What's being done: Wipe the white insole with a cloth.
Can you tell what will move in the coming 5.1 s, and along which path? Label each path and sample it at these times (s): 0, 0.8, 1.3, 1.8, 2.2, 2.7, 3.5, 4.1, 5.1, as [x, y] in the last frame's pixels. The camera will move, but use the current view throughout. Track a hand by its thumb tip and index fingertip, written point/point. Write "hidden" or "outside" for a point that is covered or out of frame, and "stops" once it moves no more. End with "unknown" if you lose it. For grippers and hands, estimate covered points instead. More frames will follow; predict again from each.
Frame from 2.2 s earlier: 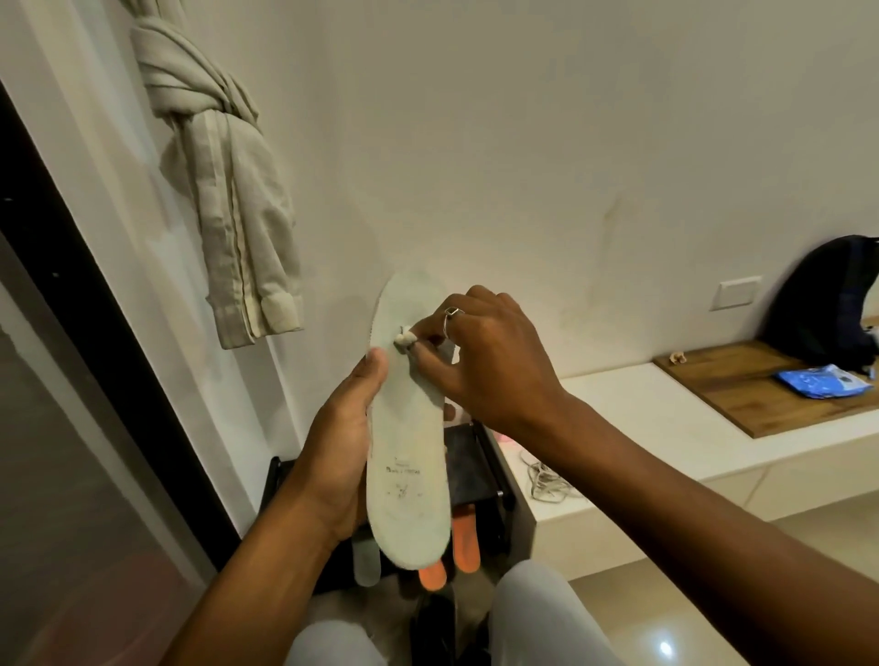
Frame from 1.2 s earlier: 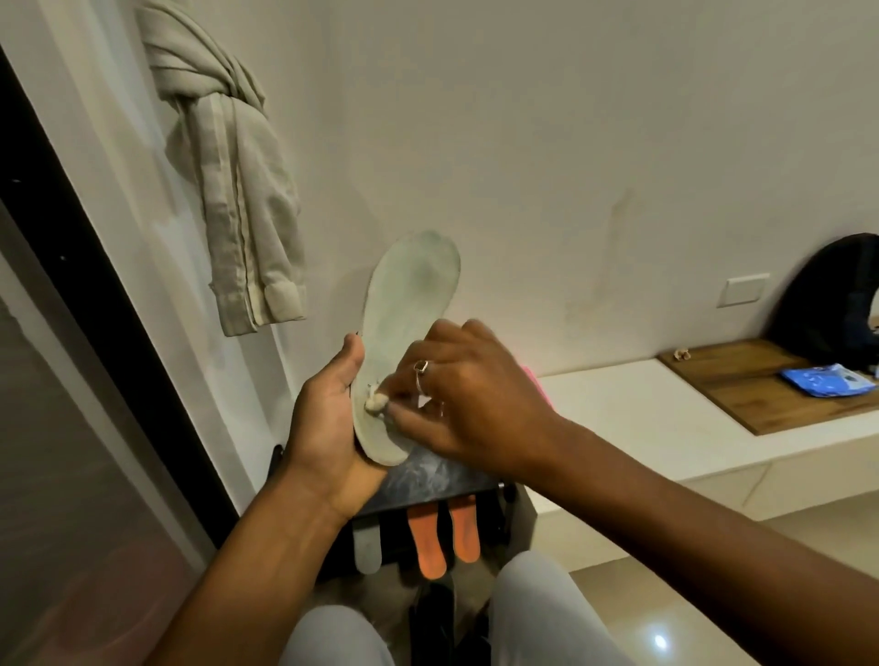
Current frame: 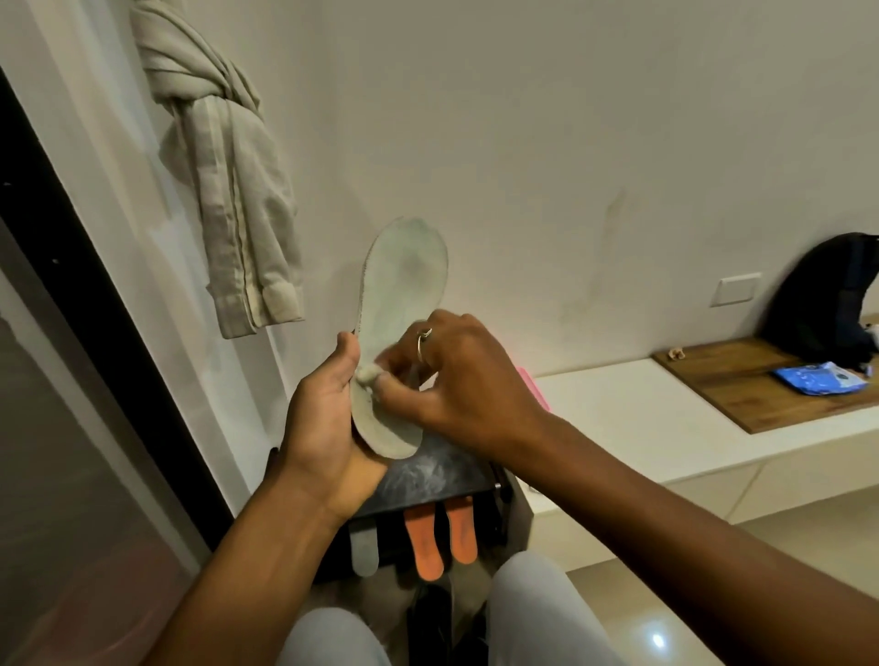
plain white insole: [394, 334] [376, 319] [349, 313] [353, 318] [358, 319] [378, 321] [371, 332] [370, 379] [383, 416]
small wadded white cloth: [367, 372] [366, 358] [327, 377] [339, 408] [357, 415] [370, 341] [347, 401] [347, 411] [361, 373]
left hand: [348, 332]/[417, 329] [328, 327]/[397, 319] [302, 317]/[377, 309] [306, 316]/[377, 314] [309, 320]/[383, 313] [332, 332]/[401, 318] [327, 316]/[398, 311] [324, 322]/[398, 316] [339, 324]/[414, 325]
right hand: [372, 380]/[378, 377] [372, 364]/[376, 357] [333, 389]/[338, 384] [341, 418]/[348, 411] [361, 425]/[369, 412] [373, 343]/[380, 339] [353, 402]/[359, 394] [357, 412]/[360, 406] [362, 371]/[372, 368]

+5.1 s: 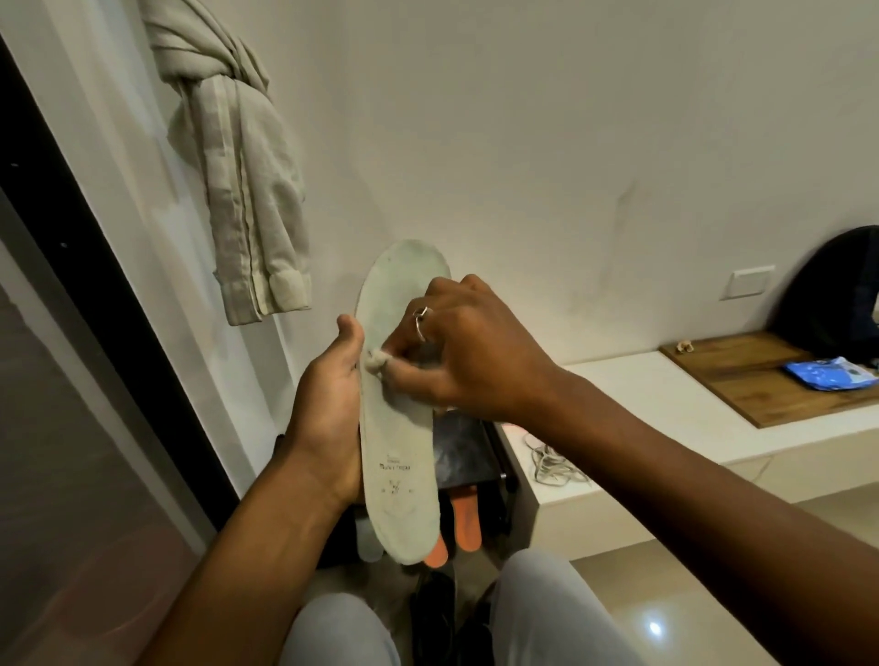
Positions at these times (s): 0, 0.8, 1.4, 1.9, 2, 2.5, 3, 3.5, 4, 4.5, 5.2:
plain white insole: [398, 405] [415, 406] [411, 404] [408, 407] [407, 405] [423, 408] [416, 408] [413, 412] [405, 393] [421, 408] [406, 404]
small wadded white cloth: [376, 361] [405, 270] [428, 301] [403, 369] [398, 384] [424, 269] [439, 305] [403, 387] [400, 409] [407, 352] [405, 393]
left hand: [354, 311]/[430, 314] [384, 317]/[451, 335] [377, 315]/[437, 323] [375, 319]/[434, 322] [374, 320]/[432, 320] [393, 324]/[450, 333] [385, 318]/[442, 319] [380, 323]/[439, 327] [368, 319]/[436, 326] stops
right hand: [378, 359]/[387, 356] [410, 264]/[409, 259] [435, 300]/[437, 300] [405, 371]/[422, 372] [405, 380]/[420, 380] [425, 263]/[430, 265] [441, 302]/[451, 309] [409, 384]/[419, 383] [408, 404]/[411, 398] [416, 355]/[421, 351] [415, 391]/[422, 385]

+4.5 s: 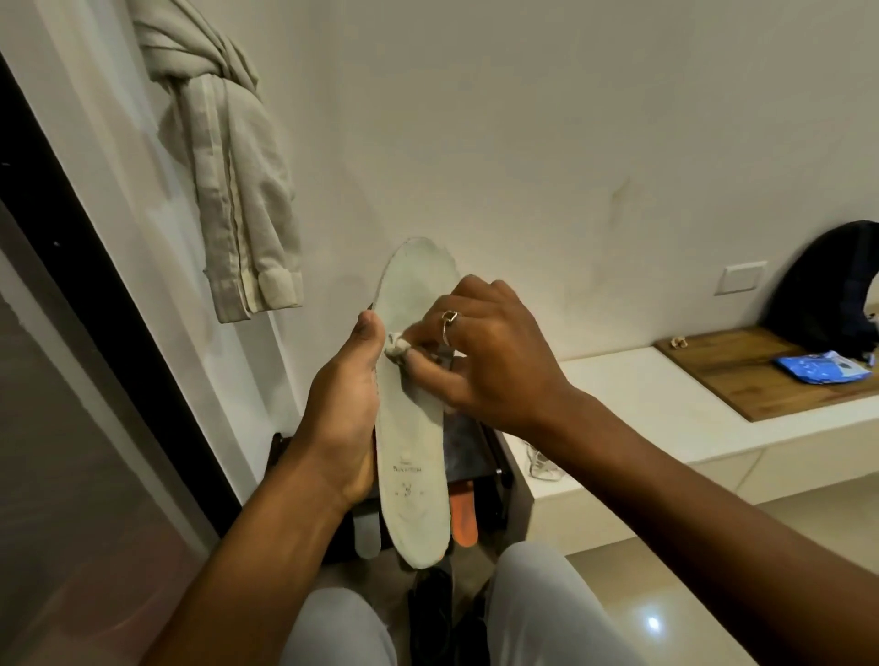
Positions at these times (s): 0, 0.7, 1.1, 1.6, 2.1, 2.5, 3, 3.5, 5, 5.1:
plain white insole: [411, 401] [395, 398] [409, 408] [426, 415] [421, 410] [419, 410] [401, 409] [399, 402] [404, 407] [393, 396]
small wadded white cloth: [396, 346] [394, 387] [408, 364] [427, 275] [434, 283] [420, 342] [394, 365] [383, 382] [397, 383] [389, 425]
left hand: [366, 313]/[430, 319] [360, 313]/[426, 320] [374, 317]/[433, 322] [394, 326]/[455, 342] [393, 321]/[443, 320] [393, 320]/[442, 318] [373, 312]/[428, 316] [358, 311]/[424, 317] [363, 318]/[421, 322] [354, 316]/[419, 326]
right hand: [404, 349]/[410, 345] [403, 384]/[411, 378] [411, 363]/[422, 358] [434, 276]/[442, 275] [437, 280]/[449, 284] [427, 344]/[439, 346] [402, 366]/[408, 361] [388, 380]/[394, 376] [398, 385]/[406, 383] [391, 424]/[403, 420]

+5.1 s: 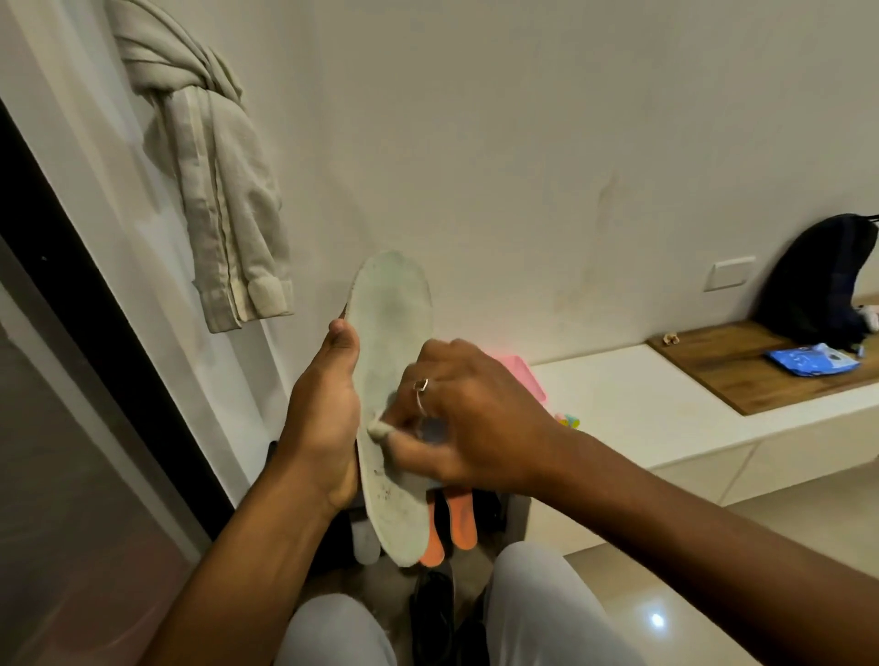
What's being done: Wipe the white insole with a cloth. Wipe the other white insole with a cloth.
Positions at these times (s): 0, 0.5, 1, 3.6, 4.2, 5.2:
plain white insole: [382, 401] [367, 393] [354, 385] hidden [321, 571] [321, 571]
white insole with blue scribbles: [364, 540] [364, 540] [364, 540] [364, 540] [365, 530] [356, 328]
small wadded white cloth: [378, 430] [364, 490] [370, 505] [394, 403] [402, 391] [356, 324]
left hand: [341, 322]/[407, 331] [312, 309]/[395, 335] [287, 307]/[366, 323] [369, 521]/[363, 521] [362, 543]/[364, 547] [310, 313]/[394, 311]
right hand: [380, 429]/[392, 425] [370, 483]/[378, 473] [374, 500]/[379, 486] [399, 404]/[394, 404] [407, 392]/[402, 392] [363, 329]/[361, 327]

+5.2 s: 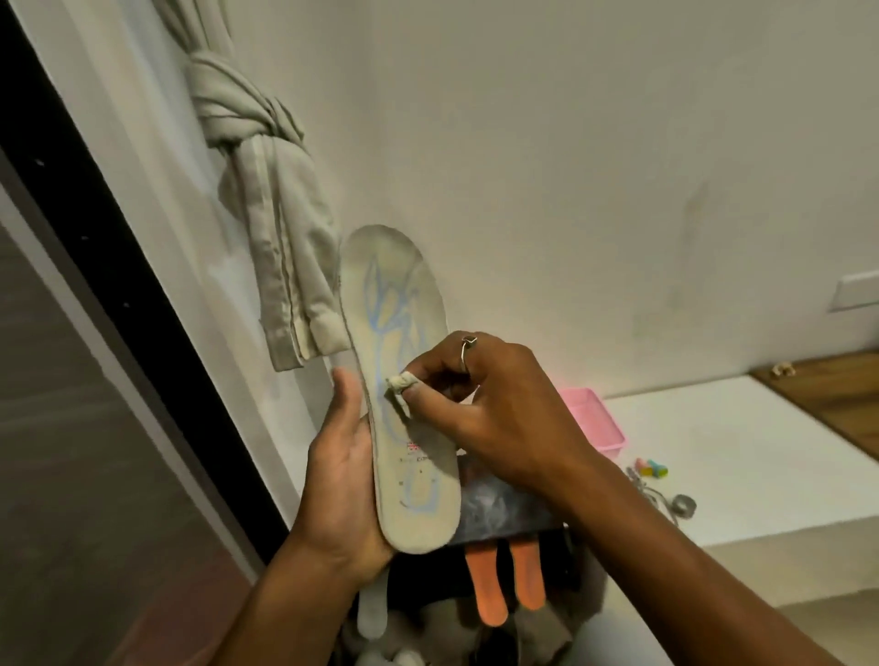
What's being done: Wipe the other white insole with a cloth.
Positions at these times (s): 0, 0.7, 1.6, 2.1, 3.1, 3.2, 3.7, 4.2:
white insole with blue scribbles: [401, 387] [397, 376] [354, 361] [374, 360] [367, 365] [395, 368] [410, 384] [408, 393]
small wadded white cloth: [401, 383] [385, 404] [371, 505] [382, 433] [383, 473] [397, 417] [395, 397] [393, 436]
left hand: [352, 371]/[444, 365] [341, 359]/[434, 347] [305, 349]/[419, 351] [314, 352]/[419, 344] [315, 349]/[421, 343] [333, 357]/[426, 341] [365, 362]/[456, 349] [359, 362]/[461, 344]
right hand: [408, 390]/[407, 386] [390, 406]/[391, 393] [373, 514]/[378, 507] [394, 439]/[397, 434] [387, 477]/[397, 473] [407, 421]/[412, 419] [403, 402]/[405, 398] [393, 437]/[394, 424]

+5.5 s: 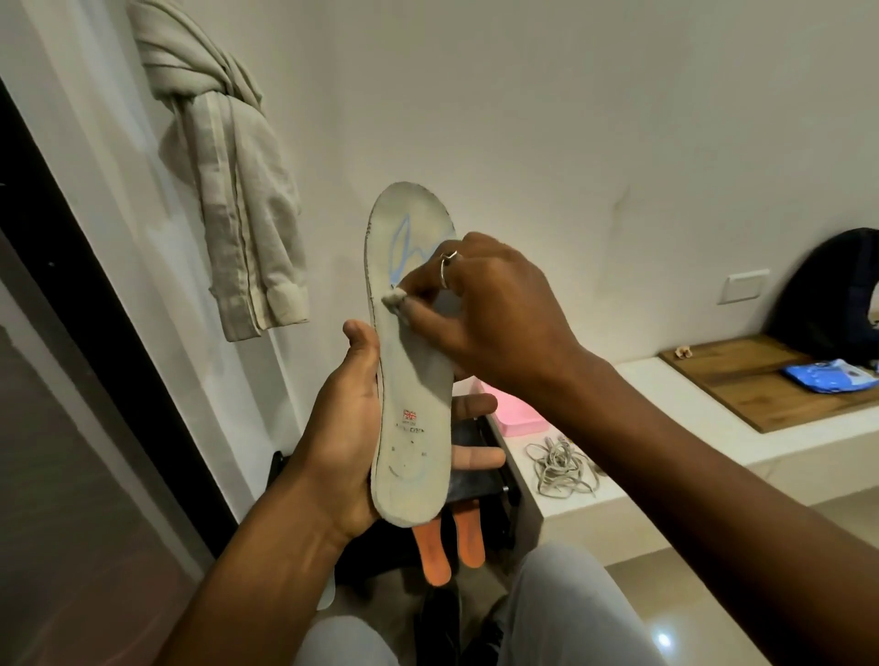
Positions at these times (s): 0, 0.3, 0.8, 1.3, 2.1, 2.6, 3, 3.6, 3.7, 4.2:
white insole with blue scribbles: [413, 354] [414, 356] [408, 350] [402, 345] [412, 359] [414, 358] [403, 385] [416, 388] stops
small wadded white cloth: [394, 299] [398, 301] [404, 352] [395, 379] [402, 319] [404, 298] [392, 363] [413, 295] [408, 289] [394, 301]
left hand: [366, 319]/[460, 323] [366, 319]/[463, 326] [356, 317]/[448, 312] [353, 316]/[442, 312] [368, 318]/[450, 320] [375, 315]/[460, 340] [363, 312]/[445, 315] [384, 323]/[461, 352] [383, 319]/[461, 347] [386, 323]/[470, 357]
right hand: [400, 300]/[404, 292] [402, 303]/[408, 296] [410, 348]/[414, 349] [397, 374]/[403, 367] [407, 316]/[419, 291] [414, 305]/[416, 286] [399, 363]/[393, 346] [429, 291]/[416, 288] [422, 288]/[410, 285] [405, 297]/[401, 291]

